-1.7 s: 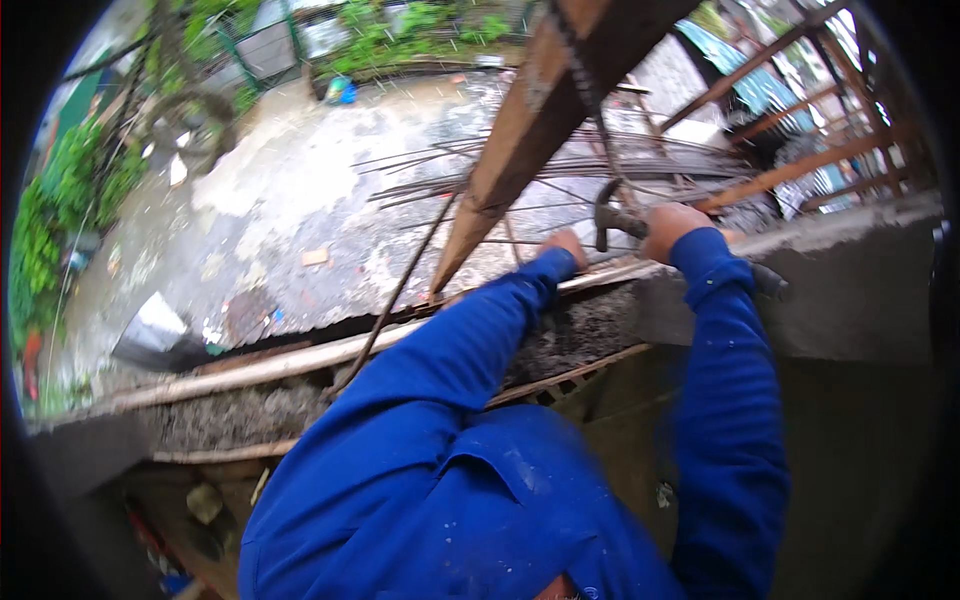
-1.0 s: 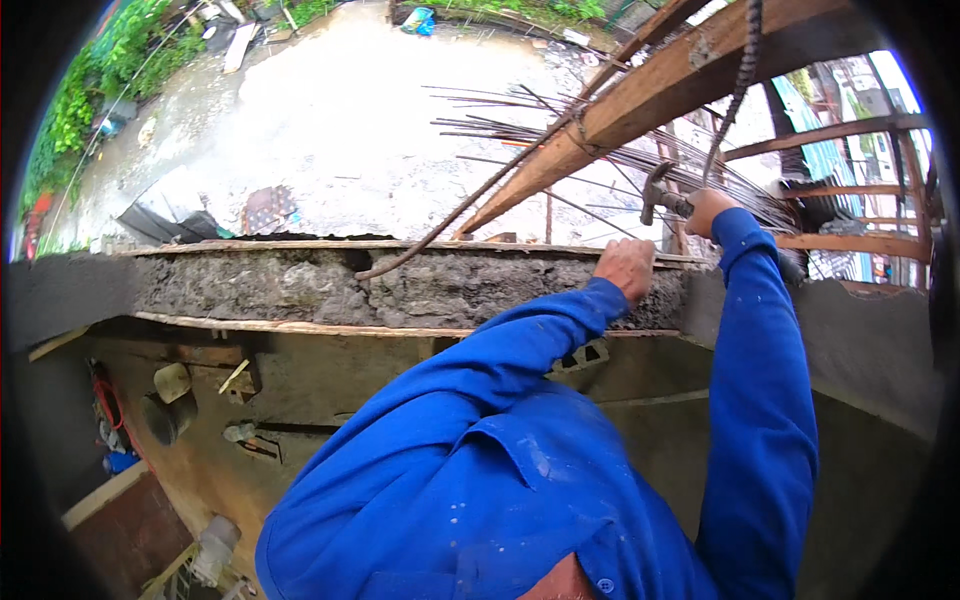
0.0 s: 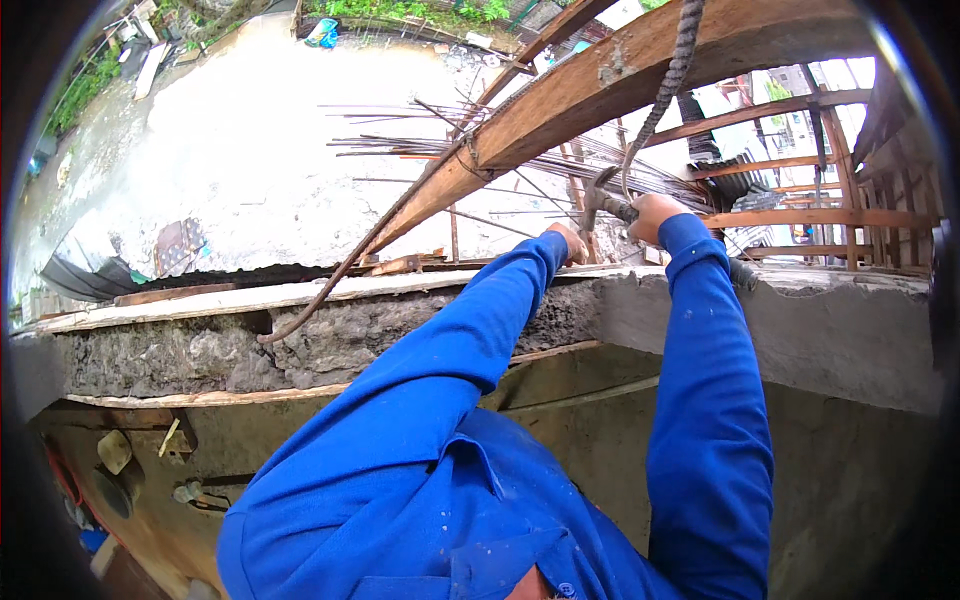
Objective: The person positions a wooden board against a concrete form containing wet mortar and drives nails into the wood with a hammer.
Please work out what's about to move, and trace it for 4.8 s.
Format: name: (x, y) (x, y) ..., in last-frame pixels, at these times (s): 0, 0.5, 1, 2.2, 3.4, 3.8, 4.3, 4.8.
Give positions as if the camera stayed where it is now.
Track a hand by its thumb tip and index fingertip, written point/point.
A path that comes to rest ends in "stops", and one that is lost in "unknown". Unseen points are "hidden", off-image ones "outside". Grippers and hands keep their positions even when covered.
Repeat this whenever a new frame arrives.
claw hammer with dark handle: (624, 211) (625, 225) (613, 212) (613, 221) (613, 221) (610, 205) (604, 210) (589, 187)
left hand: (578, 261)/(576, 259) (586, 256)/(577, 259) (564, 253)/(565, 247) (579, 262)/(572, 253) (580, 260)/(571, 251) (572, 274)/(551, 261) (582, 244)/(553, 239) (550, 240)/(542, 233)
right hand: (636, 226)/(642, 215) (642, 233)/(639, 226) (630, 218)/(627, 210) (630, 224)/(630, 215) (632, 225)/(631, 217) (629, 215)/(625, 207) (622, 215)/(622, 209) (611, 190)/(609, 183)

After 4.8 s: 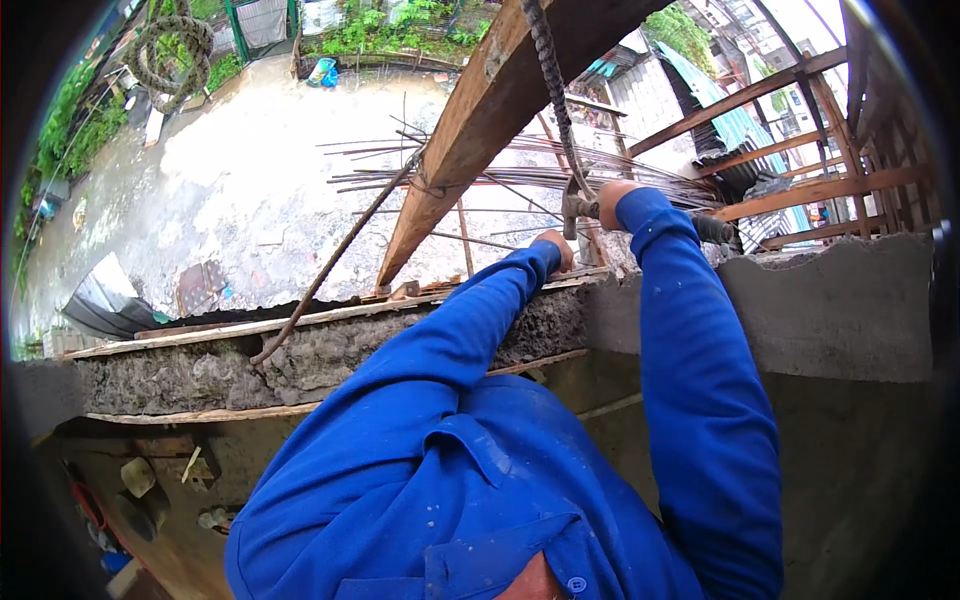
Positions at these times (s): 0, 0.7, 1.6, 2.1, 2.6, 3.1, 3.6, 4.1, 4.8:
claw hammer with dark handle: (594, 210) (621, 225) (611, 239) (605, 234) (611, 250) (610, 222) (618, 223) (601, 238) (602, 232)
left hand: (565, 267)/(558, 260) (598, 275)/(590, 269) (573, 286)/(563, 289) (582, 274)/(567, 281) (590, 293)/(571, 295) (581, 291)/(565, 289) (590, 288)/(561, 278) (564, 290)/(554, 290) (563, 287)/(557, 290)
right hand: (614, 212)/(614, 206) (639, 229)/(640, 225) (627, 241)/(628, 238) (619, 236)/(621, 232) (628, 249)/(630, 245) (628, 230)/(627, 224) (634, 228)/(633, 224) (618, 239)/(618, 235) (619, 235)/(618, 228)

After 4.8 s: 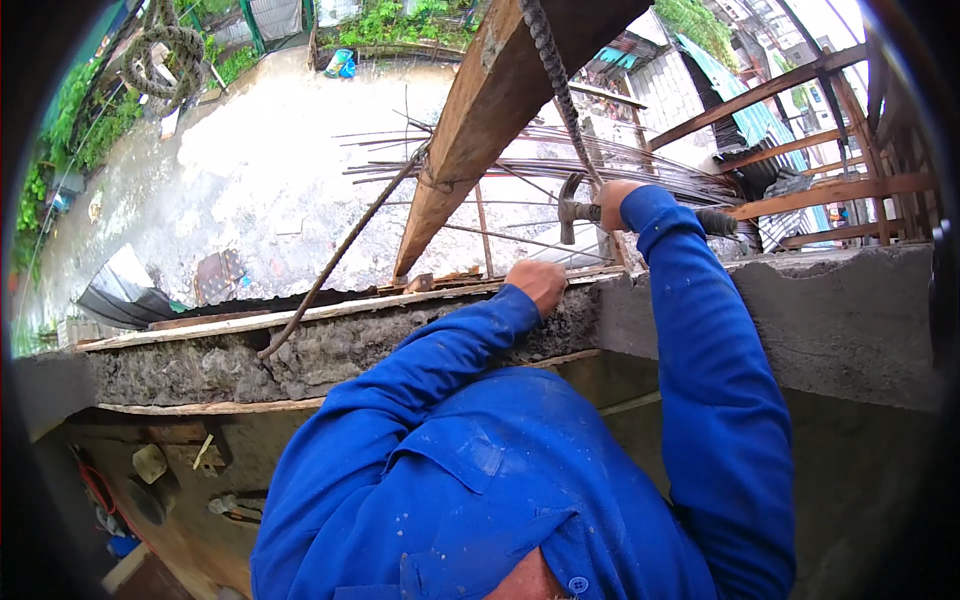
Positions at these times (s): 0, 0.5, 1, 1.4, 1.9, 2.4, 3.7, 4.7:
claw hammer with dark handle: (595, 213) (591, 206) (606, 203) (598, 202) (569, 243) (565, 240) (597, 210) (605, 216)
left hand: (557, 275)/(551, 278) (555, 279)/(548, 281) (560, 278)/(554, 278) (556, 281)/(553, 278) (523, 261)/(521, 251) (464, 283)/(438, 291) (566, 316)/(539, 273) (545, 276)/(536, 277)
right hand: (614, 216)/(612, 207) (607, 208)/(608, 198) (622, 209)/(611, 196) (616, 212)/(617, 205) (583, 252)/(582, 240) (580, 253)/(579, 239) (613, 224)/(606, 208) (622, 209)/(619, 198)

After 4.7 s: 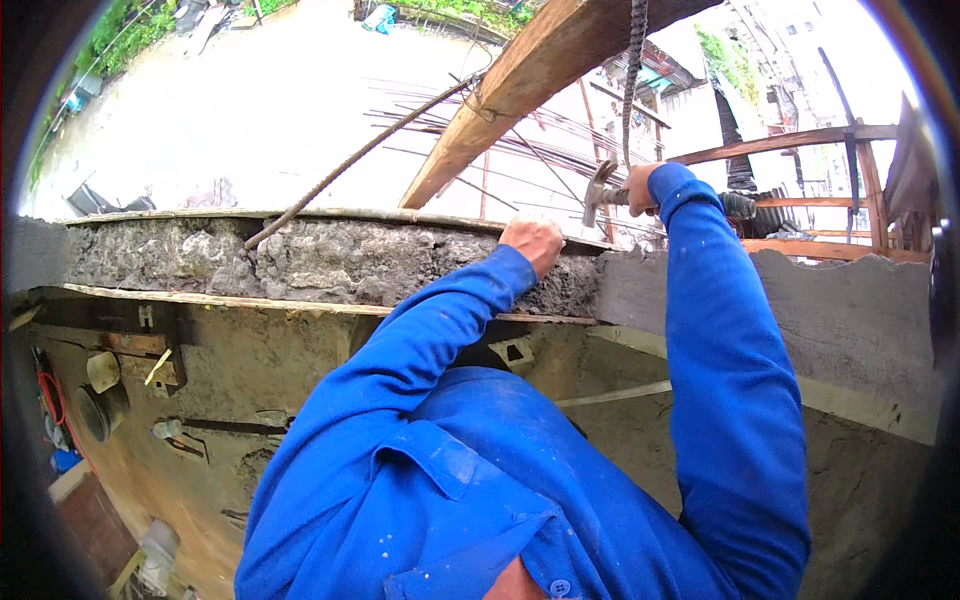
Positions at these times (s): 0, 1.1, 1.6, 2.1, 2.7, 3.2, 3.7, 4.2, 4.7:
claw hammer with dark handle: (622, 196) (645, 149) (642, 164) (621, 207) (615, 199) (590, 169) (548, 188) (518, 332) (467, 467)
left hand: (555, 238)/(545, 237) (557, 240)/(554, 240) (557, 242)/(552, 244) (554, 234)/(550, 237) (549, 239)/(541, 242) (553, 233)/(547, 232) (485, 292)/(479, 259) (183, 298)/(190, 284) (337, 413)/(338, 393)
right hand: (641, 193)/(639, 184) (659, 169)/(652, 152) (646, 181)/(643, 166) (640, 193)/(631, 180) (632, 204)/(629, 196) (605, 181)/(609, 173) (555, 210)/(561, 184) (487, 330)/(504, 319) (465, 477)/(474, 471)

